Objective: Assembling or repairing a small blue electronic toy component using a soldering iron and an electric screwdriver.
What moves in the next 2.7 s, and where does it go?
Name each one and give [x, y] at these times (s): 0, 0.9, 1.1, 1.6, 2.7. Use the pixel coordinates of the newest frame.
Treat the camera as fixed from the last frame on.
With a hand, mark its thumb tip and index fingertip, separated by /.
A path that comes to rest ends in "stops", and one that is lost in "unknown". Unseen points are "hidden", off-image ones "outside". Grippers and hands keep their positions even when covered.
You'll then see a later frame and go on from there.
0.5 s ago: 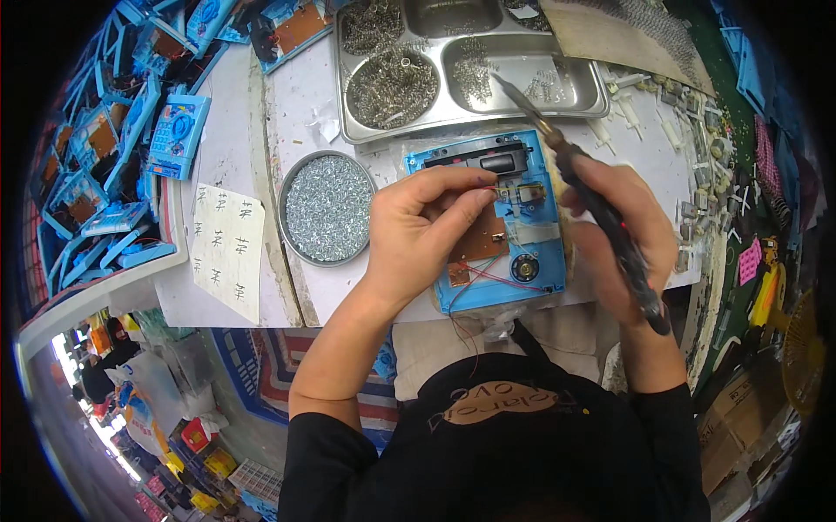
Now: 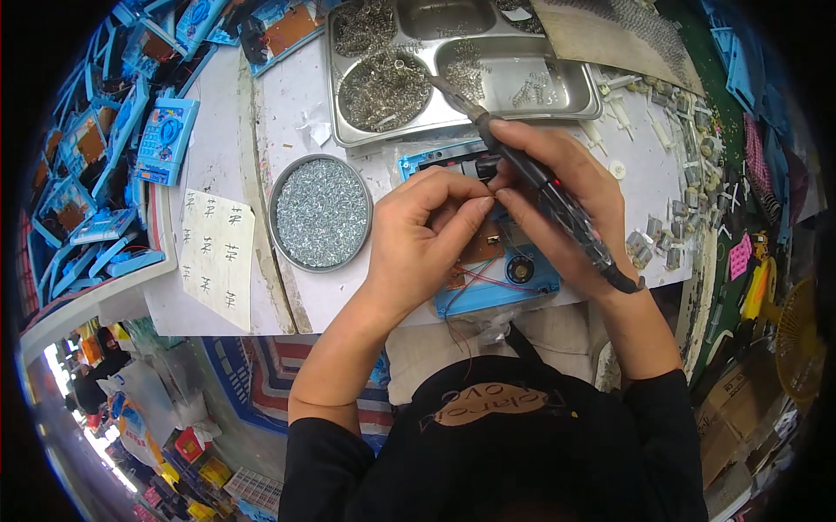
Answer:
black soldering iron: [536, 180] [527, 191] [524, 184] [579, 177] [577, 255]
left hand: [483, 203]/[481, 199] [470, 199]/[469, 191] [480, 208]/[477, 201] [476, 203]/[471, 199] [471, 198]/[464, 199]
right hand: [511, 187]/[494, 130] [506, 196]/[502, 146] [502, 196]/[492, 139] [543, 185]/[547, 134] [554, 254]/[559, 232]

